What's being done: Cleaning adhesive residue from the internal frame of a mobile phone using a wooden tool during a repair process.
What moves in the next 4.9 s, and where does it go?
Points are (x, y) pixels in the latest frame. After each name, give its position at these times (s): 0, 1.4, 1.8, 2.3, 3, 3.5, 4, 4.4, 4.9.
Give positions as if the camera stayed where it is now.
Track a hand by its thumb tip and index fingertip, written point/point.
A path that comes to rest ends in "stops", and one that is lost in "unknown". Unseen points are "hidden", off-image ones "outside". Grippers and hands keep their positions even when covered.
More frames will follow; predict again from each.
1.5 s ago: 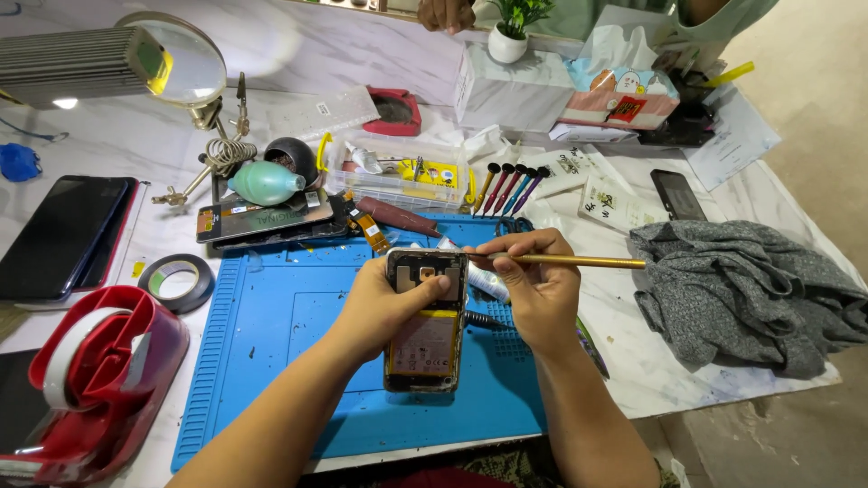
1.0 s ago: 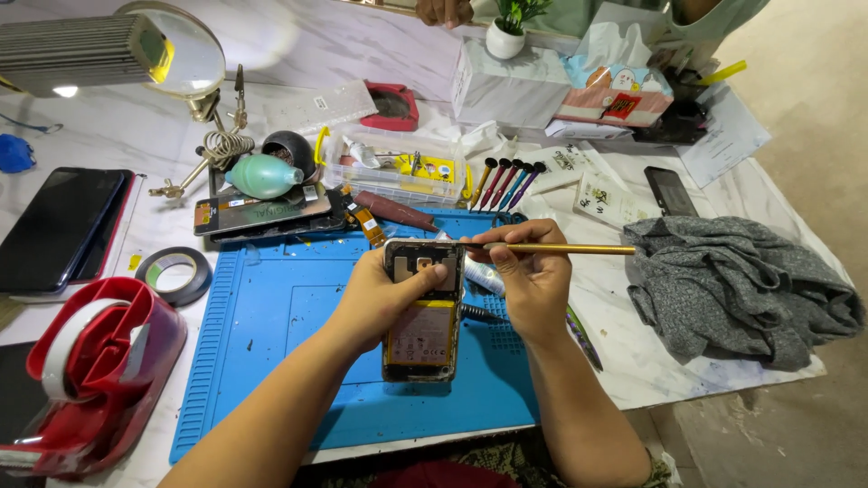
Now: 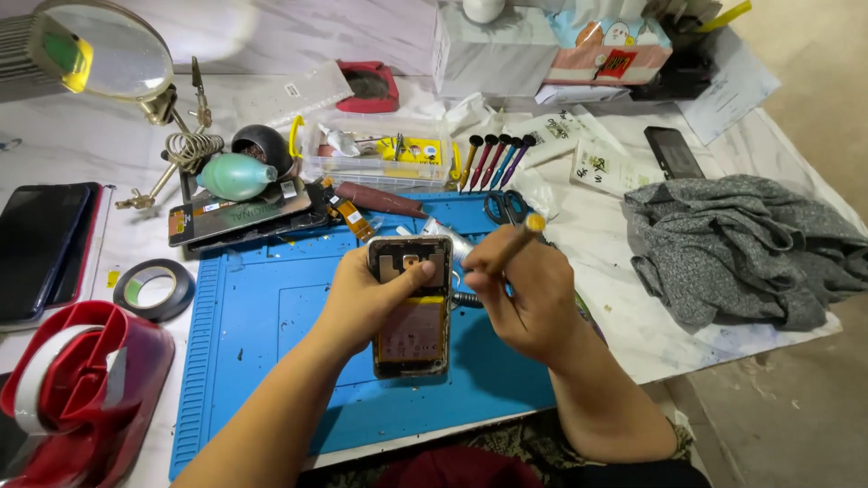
opened smartphone with exposed battery: (411, 306) (401, 290) (403, 292) (408, 302) (412, 299) (407, 297) (405, 298) stops
gold-handled scraping knife: (509, 249) (531, 235) (537, 234) (535, 261) (534, 263) (540, 258) (540, 257) (531, 230) (533, 227)
left hand: (431, 265)/(422, 266) (421, 240)/(416, 248) (417, 246)/(412, 253) (426, 253)/(419, 261) (424, 254)/(415, 262) (424, 252)/(415, 253) (426, 255)/(419, 254) (418, 264)/(412, 261) (419, 262)/(414, 263)
right hand: (469, 270)/(465, 268) (466, 225)/(473, 224) (476, 224)/(479, 220) (481, 233)/(491, 237) (480, 238)/(477, 227) (474, 239)/(470, 239) (475, 238)/(469, 236) (475, 230)/(470, 232) (482, 230)/(475, 234)

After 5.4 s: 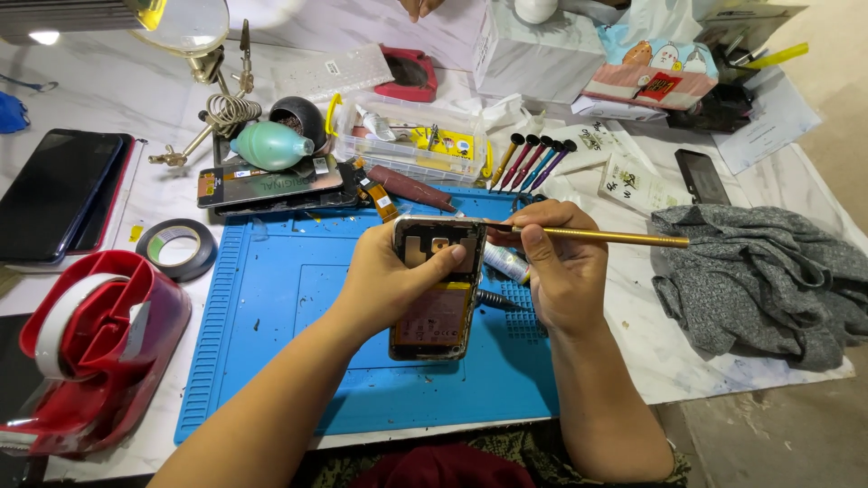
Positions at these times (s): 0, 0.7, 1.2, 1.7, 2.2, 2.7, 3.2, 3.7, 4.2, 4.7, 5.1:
opened smartphone with exposed battery: (435, 289) (433, 287) (412, 268) (430, 282) (427, 282) (427, 281) (424, 281) (426, 282) (424, 283) (425, 278) (425, 293)
gold-handled scraping knife: (583, 235) (567, 232) (614, 211) (569, 229) (558, 237) (555, 230) (552, 223) (553, 237) (549, 231) (590, 249) (570, 224)
left hand: (459, 251)/(450, 249) (452, 248)/(445, 244) (431, 224)/(422, 226) (449, 239)/(435, 244) (448, 242)/(438, 240) (447, 242)/(439, 235) (452, 233)/(441, 239) (451, 238)/(440, 239) (446, 244)/(439, 242) (440, 234)/(436, 241) (441, 234)/(445, 258)
right hand: (530, 224)/(521, 228) (505, 224)/(504, 221) (573, 193)/(567, 192) (508, 212)/(515, 220) (496, 220)/(505, 224) (489, 218)/(499, 220) (504, 210)/(506, 218) (500, 218)/(506, 222) (488, 217)/(498, 220) (524, 220)/(516, 240) (543, 232)/(525, 265)

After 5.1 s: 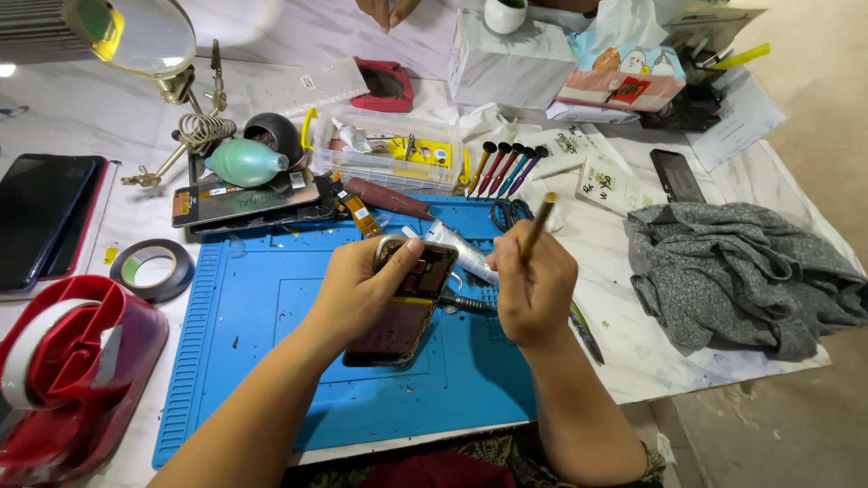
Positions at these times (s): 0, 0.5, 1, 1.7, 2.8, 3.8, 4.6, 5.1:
gold-handled scraping knife: (536, 230) (573, 273) (547, 271) (548, 261) (539, 242) (519, 223) (508, 215) (541, 209)
left hand: (415, 244)/(421, 268) (411, 238)/(431, 274) (398, 221)/(425, 258) (406, 225)/(433, 260) (382, 210)/(425, 265) (411, 232)/(418, 272) stops
right hand: (510, 239)/(496, 271) (520, 255)/(499, 274) (497, 237)/(501, 240) (482, 237)/(492, 246) (475, 227)/(485, 237) (475, 225)/(483, 228) (467, 220)/(471, 229) (520, 193)/(514, 211)

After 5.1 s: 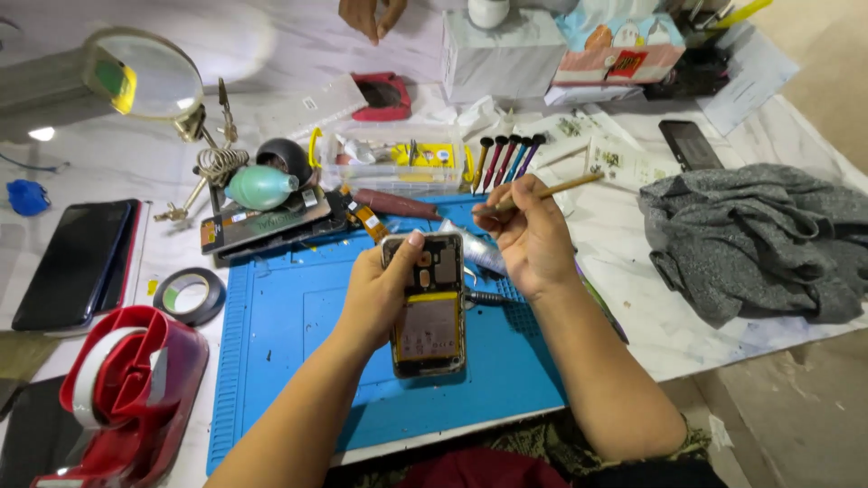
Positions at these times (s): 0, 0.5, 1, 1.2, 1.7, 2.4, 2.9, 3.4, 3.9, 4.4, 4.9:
opened smartphone with exposed battery: (426, 304) (422, 293) (423, 296) (418, 290) (422, 298) (424, 307) (422, 299) (413, 289) (411, 288) (413, 289) (392, 280)
gold-handled scraping knife: (540, 194) (511, 252) (472, 329) (499, 416) (480, 306) (455, 294) (529, 289) (512, 260) (538, 253) (514, 266) (517, 241)
left hand: (419, 232)/(428, 277) (416, 240)/(426, 271) (419, 241)/(427, 266) (406, 236)/(419, 264) (415, 242)/(431, 266) (419, 247)/(429, 270) (417, 240)/(430, 272) (404, 222)/(420, 253) (369, 210)/(415, 239) (371, 213)/(416, 239) (334, 191)/(389, 214)
right hand: (517, 181)/(514, 199) (484, 217)/(466, 222) (455, 252)/(442, 250) (445, 341)/(439, 340) (453, 238)/(447, 229) (447, 227)/(454, 243) (490, 231)/(476, 224) (465, 221)/(472, 226) (484, 236)/(488, 238) (466, 239)/(471, 242) (467, 222)/(475, 223)

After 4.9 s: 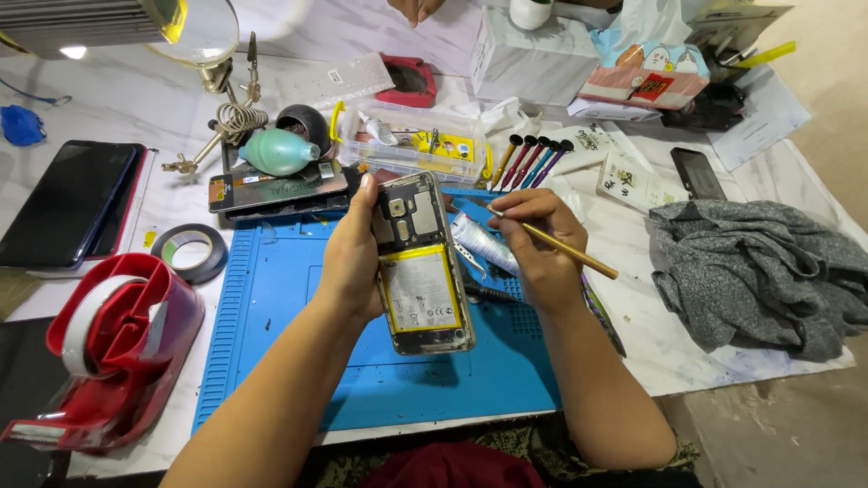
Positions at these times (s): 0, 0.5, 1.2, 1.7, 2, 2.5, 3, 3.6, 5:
opened smartphone with exposed battery: (419, 263) (435, 273) (431, 266) (433, 267) (433, 267) (439, 270) (444, 275) (449, 277) (429, 288)
gold-handled scraping knife: (549, 240) (532, 268) (506, 283) (503, 294) (525, 264) (542, 278) (534, 287) (541, 283) (560, 239)
left hand: (375, 163)/(425, 195) (407, 187)/(445, 221) (396, 183)/(439, 211) (397, 188)/(438, 215) (396, 185)/(437, 215) (404, 196)/(442, 225) (406, 201)/(446, 233) (412, 206)/(444, 245) (449, 242)/(445, 250)
right hand: (501, 215)/(509, 217) (492, 238)/(499, 229) (466, 244)/(469, 240) (465, 252)/(465, 248) (493, 229)/(491, 224) (490, 235)/(496, 235) (487, 238)/(494, 243) (489, 232)/(495, 239) (497, 225)/(502, 226)

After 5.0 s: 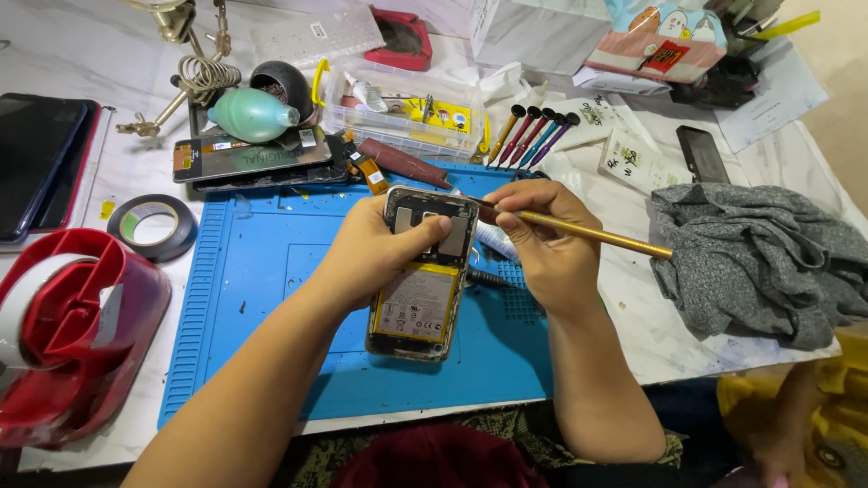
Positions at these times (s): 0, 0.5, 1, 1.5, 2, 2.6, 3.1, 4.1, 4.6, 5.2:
gold-handled scraping knife: (567, 226) (571, 230) (557, 235) (558, 230) (550, 214) (563, 216) (557, 241) (554, 212) (560, 218) (548, 216)
right hand: (498, 209)/(503, 209) (496, 213)/(500, 214) (479, 210)/(488, 215) (482, 212)/(486, 214) (481, 208)/(487, 206) (494, 205)/(500, 208) (480, 211)/(486, 217) (481, 208)/(489, 209) (488, 206)/(494, 209) (477, 205)/(480, 208)

